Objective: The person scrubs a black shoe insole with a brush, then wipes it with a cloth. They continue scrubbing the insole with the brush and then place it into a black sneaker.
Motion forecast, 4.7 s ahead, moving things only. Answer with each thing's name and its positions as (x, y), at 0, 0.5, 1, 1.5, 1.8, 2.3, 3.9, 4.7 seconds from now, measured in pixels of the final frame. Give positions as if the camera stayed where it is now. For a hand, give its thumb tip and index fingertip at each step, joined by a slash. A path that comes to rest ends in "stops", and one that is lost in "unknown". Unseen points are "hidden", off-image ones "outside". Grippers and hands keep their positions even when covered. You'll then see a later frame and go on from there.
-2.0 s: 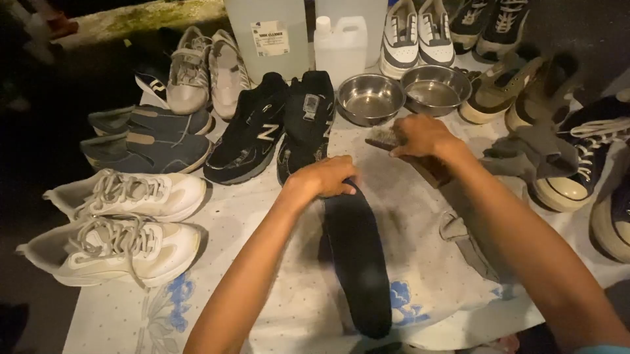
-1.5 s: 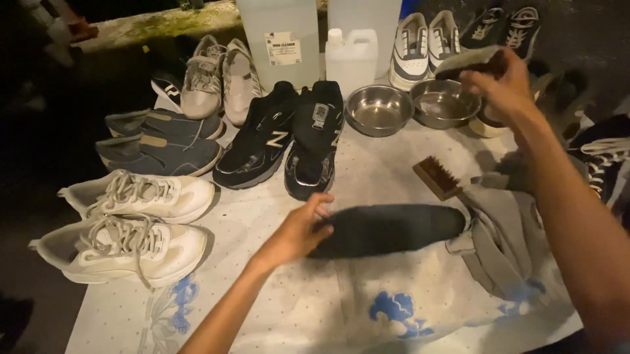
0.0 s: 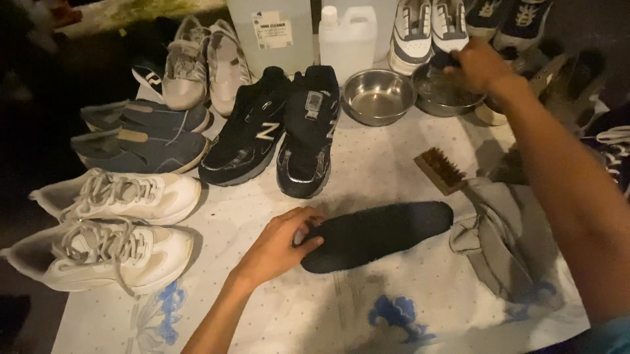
black shoe insole: (377, 235) (375, 236) (367, 258) stops
black scrubbing brush: (448, 65) (438, 76) (445, 62) (444, 58) (439, 42) (453, 68) (451, 60) (459, 46)
left hand: (322, 239)/(326, 221) (325, 233)/(320, 234) (325, 249)/(311, 275) (336, 268)/(322, 252) (336, 270)/(325, 257) (326, 229)/(324, 241) (335, 275)/(315, 271) (323, 280)/(291, 272)
right hand: (444, 69)/(454, 60) (435, 84)/(445, 76) (441, 72)/(450, 49) (438, 62)/(450, 51) (436, 52)/(448, 26) (458, 84)/(463, 69) (447, 68)/(463, 61) (475, 19)/(476, 13)

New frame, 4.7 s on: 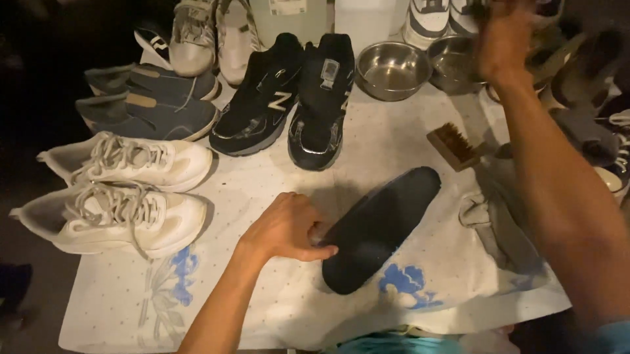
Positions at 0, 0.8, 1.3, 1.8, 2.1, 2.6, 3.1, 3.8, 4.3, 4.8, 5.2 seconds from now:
black scrubbing brush: (483, 16) (393, 194) (376, 223) (380, 194) (381, 188) (388, 207) (396, 222) (420, 201) (409, 221) (414, 224) (415, 208)
left hand: (337, 248)/(304, 240) (344, 232)/(321, 251) (357, 256)/(335, 259) (359, 258)/(333, 259) (360, 258)/(330, 262) (407, 309)/(388, 278) (424, 307)/(397, 261) (428, 312)/(395, 260) (431, 314)/(393, 271) (426, 323)/(395, 271) (408, 306)/(394, 266)
right hand: outside (413, 215)/(372, 194) (366, 247)/(357, 215) (368, 212)/(358, 181) (371, 207)/(362, 178) (378, 230)/(377, 218) (388, 255)/(372, 221) (409, 222)/(406, 189) (398, 247)/(389, 215) (408, 251)/(395, 212) (407, 230)/(403, 195)

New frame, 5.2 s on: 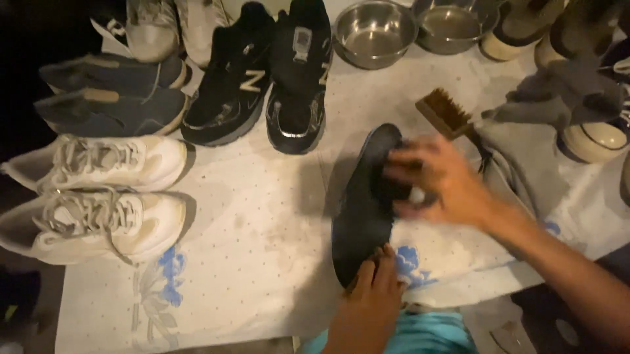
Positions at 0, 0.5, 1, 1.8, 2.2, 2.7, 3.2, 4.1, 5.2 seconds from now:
black scrubbing brush: (406, 184) (397, 179) (377, 184) (362, 176) (366, 159) (360, 185) (349, 210) (378, 174) (399, 174)
left hand: (404, 284)/(387, 246) (397, 284)/(384, 247) (382, 272)/(386, 246) (382, 271)/(386, 245) (385, 267)/(386, 247) (381, 273)/(382, 244) (386, 275)/(384, 242) stops
right hand: (399, 208)/(391, 172) (382, 198)/(381, 161) (365, 200)/(357, 171) (352, 197)/(345, 160) (354, 175)/(352, 142) (348, 197)/(347, 169) (340, 235)/(326, 201) (372, 194)/(366, 159) (396, 196)/(387, 158)

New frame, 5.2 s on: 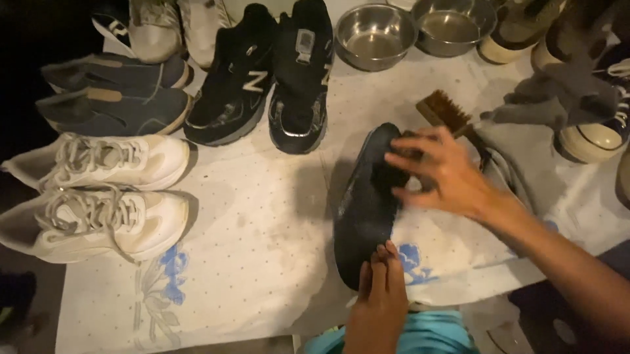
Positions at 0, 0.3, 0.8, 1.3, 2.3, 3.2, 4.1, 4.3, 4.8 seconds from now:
black scrubbing brush: (401, 174) (402, 181) (397, 176) (402, 189) (400, 195) (405, 202) (395, 196) (394, 212) (365, 214)
right hand: (397, 195)/(388, 158) (398, 205)/(388, 168) (389, 195)/(380, 163) (399, 213)/(391, 176) (393, 215)/(388, 173) (406, 225)/(399, 167) (396, 222)/(386, 172) (388, 240)/(371, 204) (355, 240)/(343, 207)

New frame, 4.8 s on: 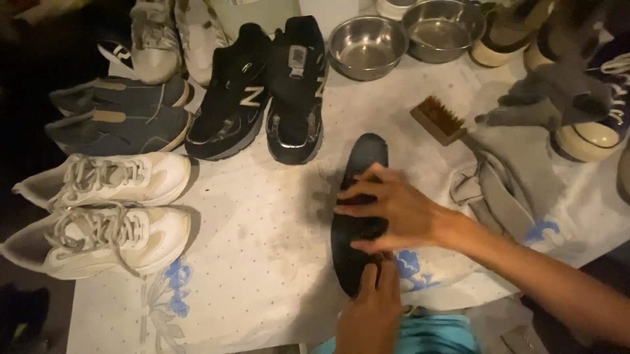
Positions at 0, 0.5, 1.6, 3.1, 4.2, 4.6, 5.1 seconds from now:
black scrubbing brush: (361, 221) (362, 218) (371, 213) (388, 214) (398, 228) (396, 196) (383, 189)
left hand: (385, 283)/(385, 252) (385, 285)/(386, 252) (392, 280)/(389, 256) (391, 273)/(387, 253) (387, 289)/(388, 264) (386, 290)/(388, 261) (395, 324)/(389, 264)
right hand: (353, 247)/(340, 215) (357, 241)/(340, 211) (374, 236)/(360, 203) (387, 241)/(369, 202) (395, 257)/(376, 220) (393, 220)/(382, 184) (380, 214)/(366, 171)

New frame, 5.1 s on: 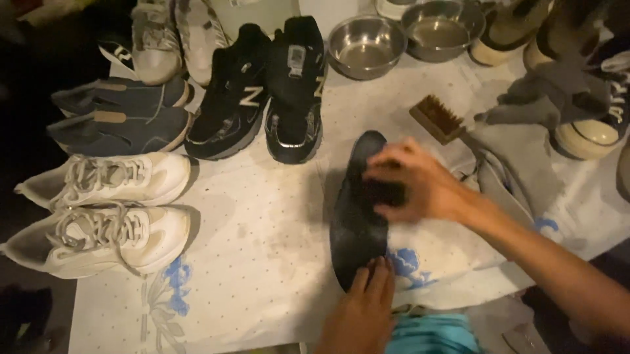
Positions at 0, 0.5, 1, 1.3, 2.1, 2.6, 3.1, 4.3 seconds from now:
black scrubbing brush: (384, 191) (370, 202) (375, 204) (377, 215) (353, 190) (351, 179) (350, 208) (398, 195)
left hand: (396, 326)/(390, 266) (330, 233)/(322, 222) (340, 264)/(351, 160) (343, 267)/(347, 151) (346, 265)/(334, 148) (346, 265)/(317, 153) (348, 267)/(323, 161) (344, 270)/(350, 165)
right hand: (381, 216)/(367, 173) (375, 228)/(353, 194) (373, 230)/(350, 195) (374, 242)/(351, 207) (346, 213)/(341, 177) (343, 199)/(341, 166) (351, 242)/(339, 200) (386, 220)/(383, 182)

